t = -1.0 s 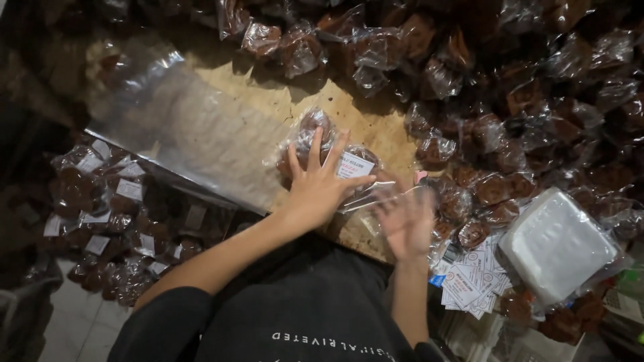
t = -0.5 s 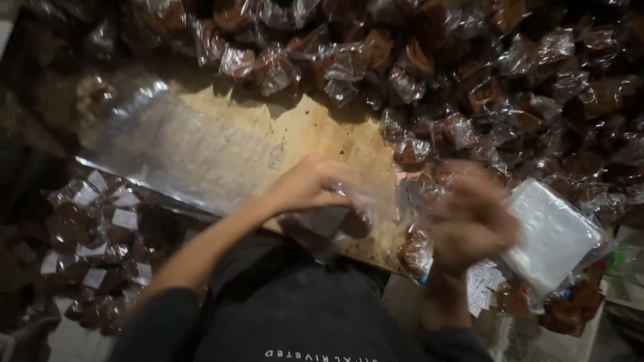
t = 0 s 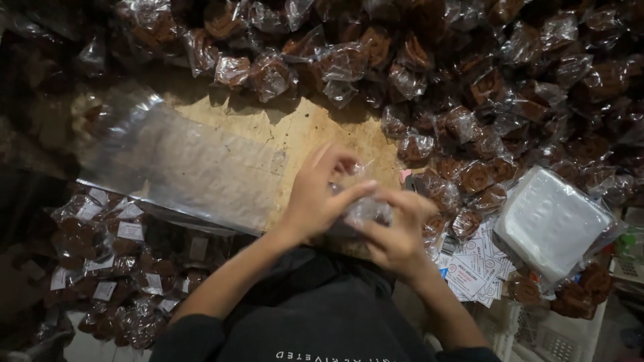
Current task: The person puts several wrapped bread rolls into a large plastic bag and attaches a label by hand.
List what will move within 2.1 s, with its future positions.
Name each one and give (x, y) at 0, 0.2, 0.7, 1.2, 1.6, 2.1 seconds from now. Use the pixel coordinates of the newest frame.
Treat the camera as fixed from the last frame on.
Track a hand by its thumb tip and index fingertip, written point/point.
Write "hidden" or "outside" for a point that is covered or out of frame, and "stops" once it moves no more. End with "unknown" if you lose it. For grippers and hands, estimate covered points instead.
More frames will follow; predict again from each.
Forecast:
clear plastic bag of bread rolls with label: (357, 206) (339, 221) (360, 217) (345, 204) (337, 215) (336, 225)
pink and metal stapler: (408, 182) (408, 182) hidden hidden hidden (400, 152)
left hand: (380, 191)/(362, 167) (366, 168)/(358, 160) (364, 197)/(367, 174) (360, 165)/(349, 157) (345, 182)/(341, 160) (339, 193)/(340, 189)
right hand: (355, 228)/(354, 223) (345, 252)/(337, 230) (374, 197)/(374, 209) (363, 183)/(362, 195) (388, 179)/(406, 179) (408, 127)/(389, 136)

